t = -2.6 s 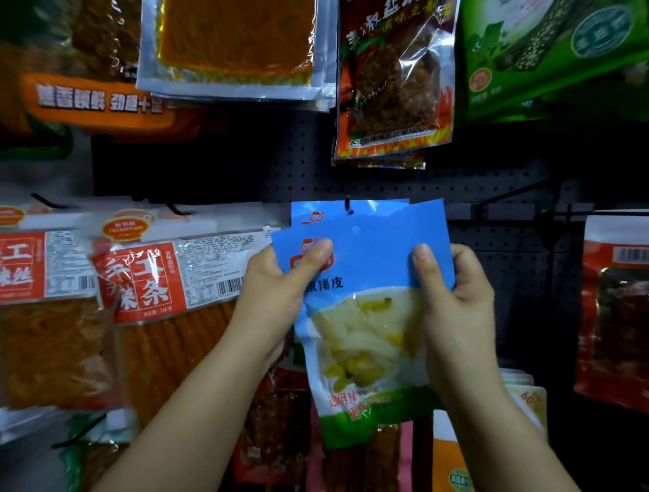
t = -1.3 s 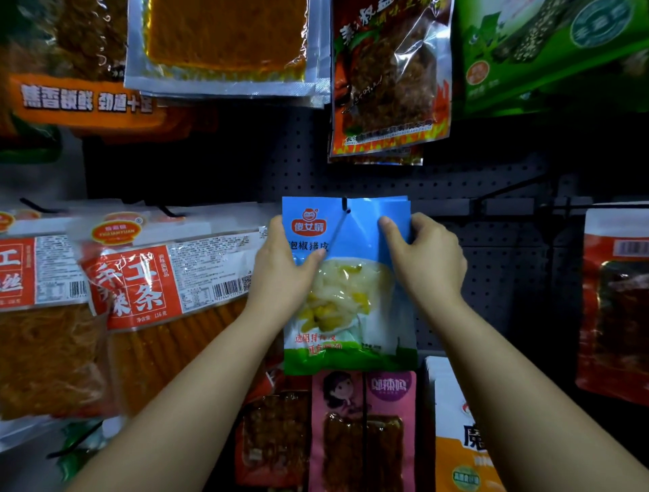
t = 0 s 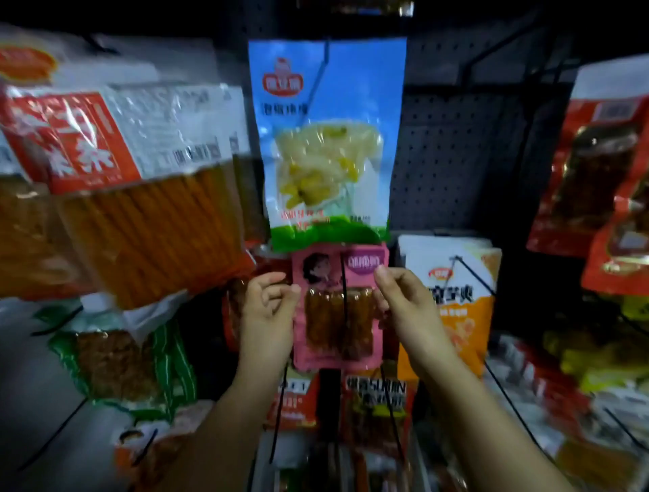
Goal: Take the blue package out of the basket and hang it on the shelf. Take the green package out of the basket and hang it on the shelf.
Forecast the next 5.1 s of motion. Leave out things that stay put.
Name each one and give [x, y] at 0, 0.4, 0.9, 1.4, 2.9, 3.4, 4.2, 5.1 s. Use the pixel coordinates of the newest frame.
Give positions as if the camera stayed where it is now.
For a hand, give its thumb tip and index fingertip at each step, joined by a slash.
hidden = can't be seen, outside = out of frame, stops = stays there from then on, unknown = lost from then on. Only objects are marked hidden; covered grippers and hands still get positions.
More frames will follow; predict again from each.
blue pickled pork skin package: hidden outside outside outside outside outside [379, 454] [305, 150]
green dried tofu package: hidden hidden outside outside outside outside outside [394, 223]
left hand: [295, 284]/[290, 276] outside outside outside outside outside [354, 402]/[370, 408] [286, 7]/[287, 38]
right hand: [373, 269]/[374, 290] outside outside outside outside outside [524, 420]/[531, 442] [421, 60]/[432, 139]

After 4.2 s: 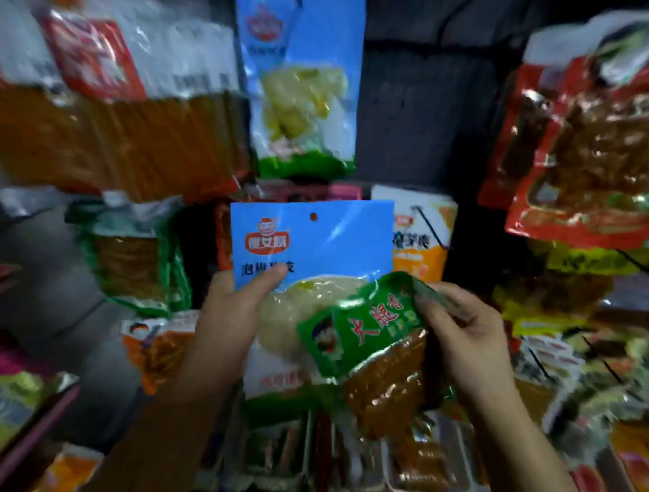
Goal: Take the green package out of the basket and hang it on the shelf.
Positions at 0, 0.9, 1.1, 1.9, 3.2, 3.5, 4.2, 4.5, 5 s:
blue pickled pork skin package: [304, 307] [268, 84] [264, 68] [279, 84] [296, 105] stops
green dried tofu package: [383, 365] [327, 140] [319, 129] [328, 137] [423, 136] [473, 112] [516, 33] [520, 30] [486, 75]
left hand: [288, 267]/[294, 264] outside outside [275, 37]/[251, 7] [410, 53]/[403, 69] [461, 19]/[467, 26] outside outside outside
right hand: [411, 299]/[403, 302] [346, 21]/[365, 86] [343, 14]/[372, 76] [348, 37]/[361, 87] [500, 67]/[481, 88] [552, 2]/[530, 31] outside outside outside

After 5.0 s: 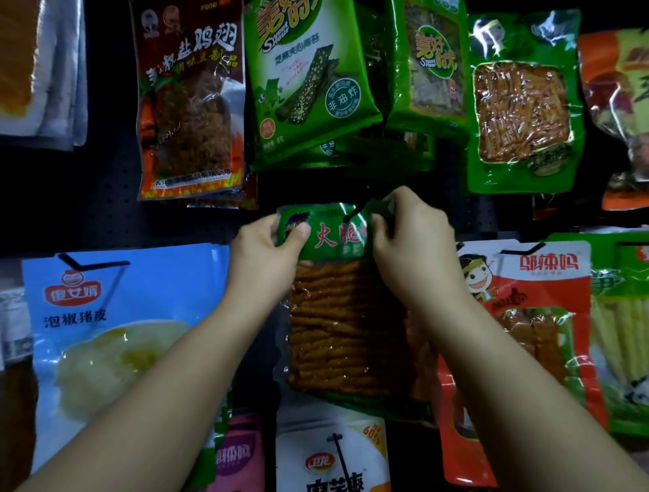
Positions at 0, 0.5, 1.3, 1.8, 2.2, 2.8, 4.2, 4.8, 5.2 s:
green dried tofu package: [350, 309] [328, 299] [317, 295] [307, 307] stops
left hand: [305, 221]/[312, 222] [302, 256]/[268, 247] [292, 281]/[283, 292] [282, 390]/[272, 383] outside unknown
right hand: [374, 207]/[379, 204] [356, 254]/[363, 256] [344, 281]/[336, 305] [350, 385]/[354, 397] outside unknown

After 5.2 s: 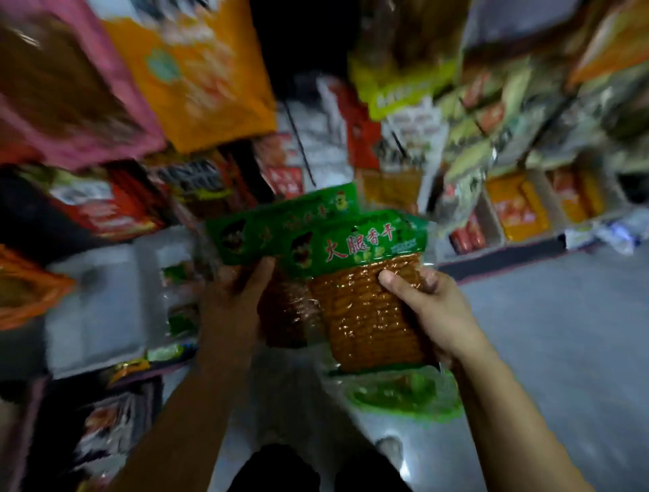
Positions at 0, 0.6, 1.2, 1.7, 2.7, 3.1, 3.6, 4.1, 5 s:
green dried tofu package: [284, 279] hidden hidden hidden hidden outside outside hidden hidden
green dried tofu package: [367, 302] outside hidden hidden outside outside outside outside hidden

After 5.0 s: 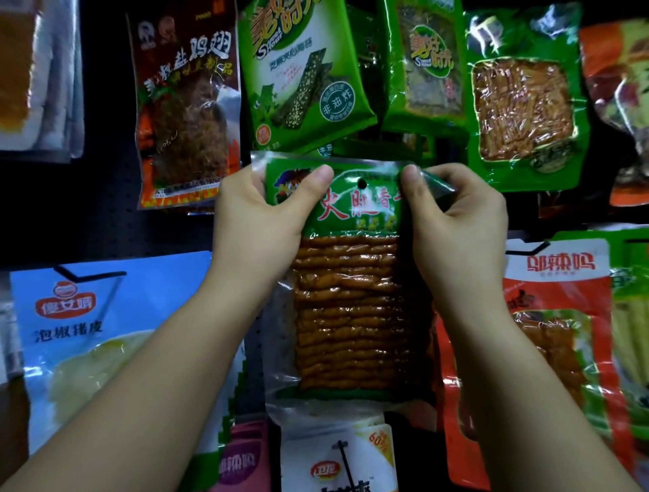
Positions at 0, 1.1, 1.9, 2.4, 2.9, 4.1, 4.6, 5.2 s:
green dried tofu package: [353, 292] [324, 307] [318, 302] [322, 306] [305, 301] stops
left hand: [329, 167]/[330, 166] [298, 255]/[277, 244] [293, 291]/[275, 277] [290, 342]/[270, 334] outside outside unknown
right hand: [407, 161]/[405, 181] [356, 259]/[362, 258] [348, 292]/[368, 287] [342, 351]/[366, 347] outside unknown

